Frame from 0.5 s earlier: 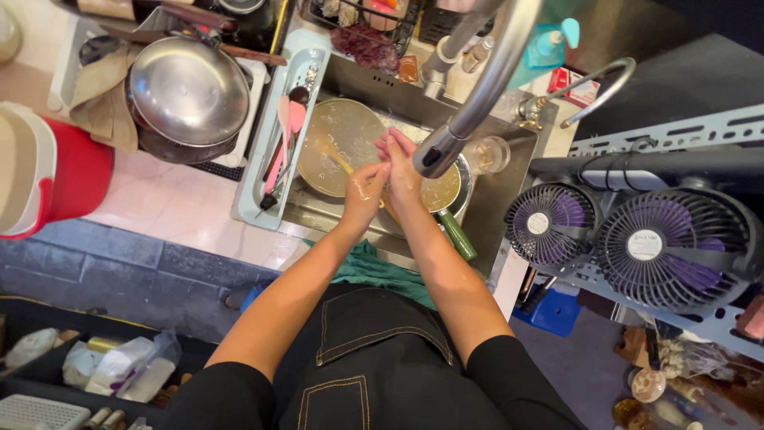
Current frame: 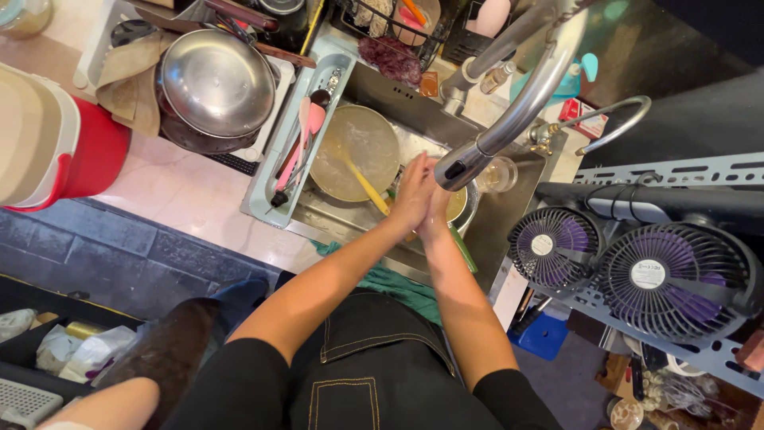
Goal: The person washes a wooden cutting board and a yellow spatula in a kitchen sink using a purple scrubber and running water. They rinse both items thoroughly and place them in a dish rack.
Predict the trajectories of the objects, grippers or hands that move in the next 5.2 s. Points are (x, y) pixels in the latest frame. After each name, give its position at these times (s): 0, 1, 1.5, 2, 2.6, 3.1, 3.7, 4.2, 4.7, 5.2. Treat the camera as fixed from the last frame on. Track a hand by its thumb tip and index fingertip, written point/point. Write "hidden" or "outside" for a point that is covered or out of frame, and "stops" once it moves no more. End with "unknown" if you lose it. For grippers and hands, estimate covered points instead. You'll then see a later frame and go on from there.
left hand: (431, 171)/(427, 152) (452, 167)/(439, 167) (458, 151)/(469, 160) (420, 173)/(430, 171) (464, 180)/(451, 175) (473, 198)/(468, 186) (410, 207)/(423, 190) (409, 210)/(413, 189) (398, 236)/(403, 207) (456, 279)/(465, 263)
right hand: (433, 167)/(426, 167) (433, 166)/(419, 162) (452, 172)/(447, 159) (432, 164)/(428, 154) (501, 153)/(483, 147) (538, 125)/(509, 114) (456, 249)/(453, 229) (439, 231)/(436, 216) (467, 259)/(470, 236) (456, 289)/(456, 279)

